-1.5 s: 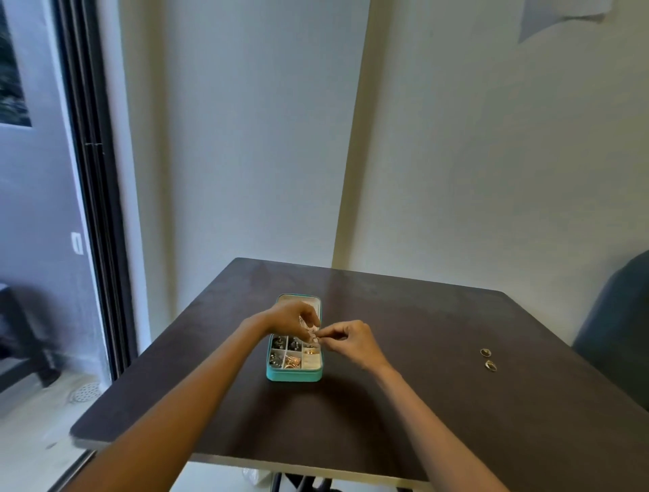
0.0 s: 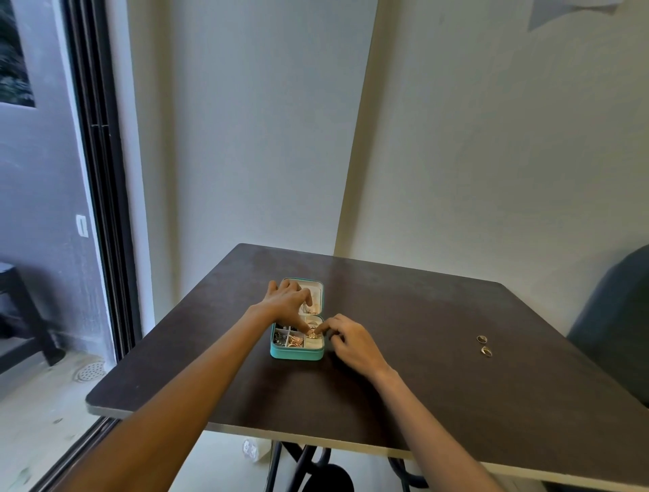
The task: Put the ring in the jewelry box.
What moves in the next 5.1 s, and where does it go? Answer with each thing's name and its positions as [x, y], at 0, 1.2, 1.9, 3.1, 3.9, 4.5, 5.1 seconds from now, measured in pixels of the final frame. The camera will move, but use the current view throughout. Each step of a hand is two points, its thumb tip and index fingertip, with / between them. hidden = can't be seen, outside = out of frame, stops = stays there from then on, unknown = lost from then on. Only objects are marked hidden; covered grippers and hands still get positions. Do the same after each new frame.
gold ring: [487, 351] [487, 351] [462, 334] [384, 310] [310, 334] [308, 337] [311, 341]
left hand: [310, 328]/[310, 299] [468, 347]/[463, 336] [454, 343]/[460, 341] [376, 310]/[376, 311] [310, 335]/[320, 291] [312, 335]/[317, 284] [310, 333]/[310, 288]
right hand: [332, 333]/[317, 334] [494, 351]/[498, 342] [463, 336]/[462, 334] [382, 313]/[382, 308] [316, 338]/[313, 328] [313, 342]/[313, 332] [314, 344]/[316, 336]

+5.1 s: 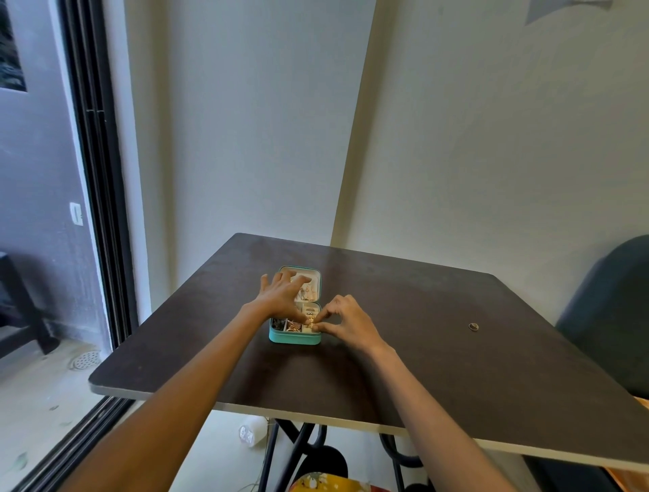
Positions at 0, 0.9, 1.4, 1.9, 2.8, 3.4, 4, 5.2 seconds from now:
gold ring: [474, 327] [474, 327] [474, 327] [478, 320] [484, 310] [446, 302] [323, 287] [314, 319]
left hand: [309, 319]/[308, 275] [309, 316]/[310, 276] [321, 304]/[321, 279] [442, 328]/[438, 316] [465, 322]/[466, 319] [430, 307]/[430, 309] [321, 294]/[319, 298] [313, 318]/[316, 291]
right hand: [313, 328]/[314, 322] [319, 317]/[315, 318] [337, 304]/[326, 308] [456, 321]/[452, 319] [471, 317]/[469, 314] [432, 316]/[433, 307] [321, 294]/[320, 287] [328, 321]/[315, 320]

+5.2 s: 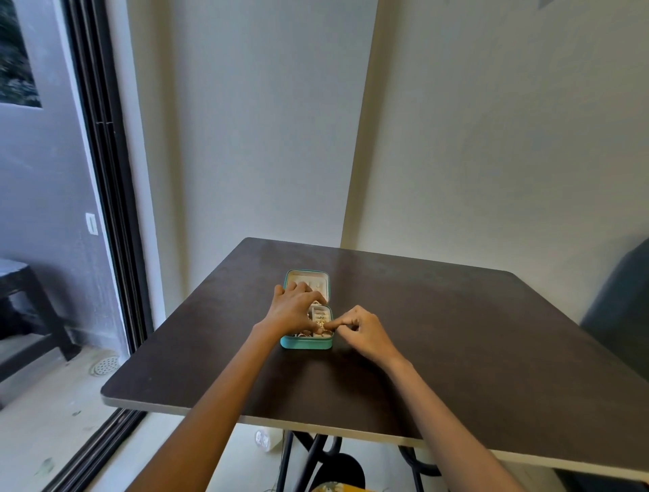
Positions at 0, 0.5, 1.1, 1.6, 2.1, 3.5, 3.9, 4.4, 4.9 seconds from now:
left hand: [322, 324]/[325, 295] [320, 324]/[320, 297] [318, 322]/[319, 300] [318, 319]/[318, 298] [318, 320]/[319, 299] [311, 315]/[315, 306] [311, 316]/[315, 309] [311, 316]/[309, 297] [300, 307]/[301, 295]
right hand: [337, 327]/[324, 325] [339, 318]/[326, 325] [325, 328]/[322, 331] [322, 329]/[328, 335] [325, 330]/[329, 324] [317, 330]/[322, 316] [318, 326]/[326, 312] [318, 312]/[329, 305] [320, 311]/[319, 310]

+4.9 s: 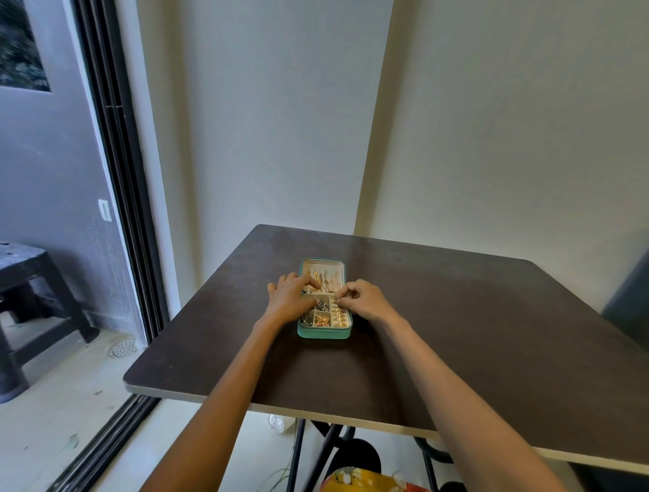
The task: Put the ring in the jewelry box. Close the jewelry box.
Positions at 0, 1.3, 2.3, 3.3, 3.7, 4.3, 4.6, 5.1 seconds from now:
teal jewelry box: [324, 303] [323, 302] [408, 301] [412, 311] [412, 310] [421, 292] stops
left hand: [317, 297]/[317, 285] [301, 293]/[303, 287] [384, 278]/[387, 274] [386, 299]/[395, 286] [404, 324]/[401, 291] [417, 308]/[400, 273] [401, 293]/[400, 277] [394, 287]/[401, 284]
right hand: [337, 301]/[336, 300] [346, 285]/[348, 286] [428, 289]/[428, 279] [439, 303]/[435, 291] [437, 300]/[435, 294] [422, 306]/[428, 286] [426, 313]/[430, 284] [427, 311]/[432, 284]

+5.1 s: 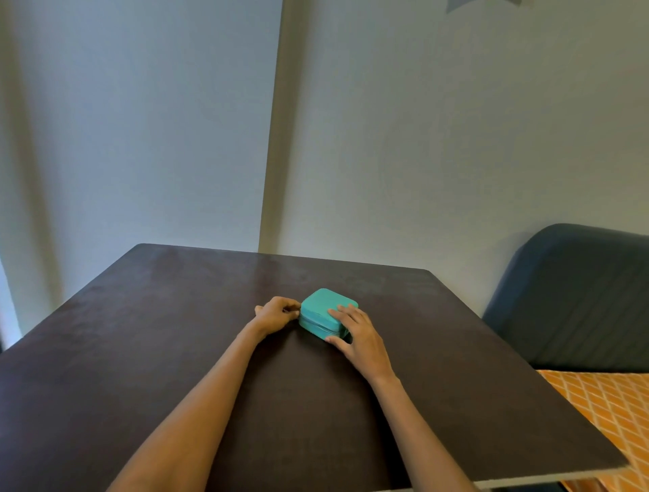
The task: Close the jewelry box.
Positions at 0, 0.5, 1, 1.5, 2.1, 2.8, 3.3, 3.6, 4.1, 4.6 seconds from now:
teal jewelry box: [328, 312] [328, 311] [329, 311] [333, 310] [333, 311] [312, 316] [329, 317] [328, 318] [325, 317] [312, 308]
left hand: [295, 311]/[303, 307] [311, 331]/[311, 335] [326, 330]/[325, 334] [342, 333]/[342, 307] [348, 335]/[340, 314] [334, 335]/[337, 320] [336, 328]/[336, 324] [334, 316]/[323, 296] [328, 316]/[318, 299] [303, 317]/[292, 293]
right hand: [328, 337]/[332, 306] [326, 334]/[330, 307] [325, 342]/[325, 324] [344, 332]/[346, 320] [365, 315]/[356, 304] [344, 331]/[347, 335] [355, 314]/[353, 318] [357, 315]/[350, 313] [353, 308]/[352, 308] [317, 312]/[326, 300]

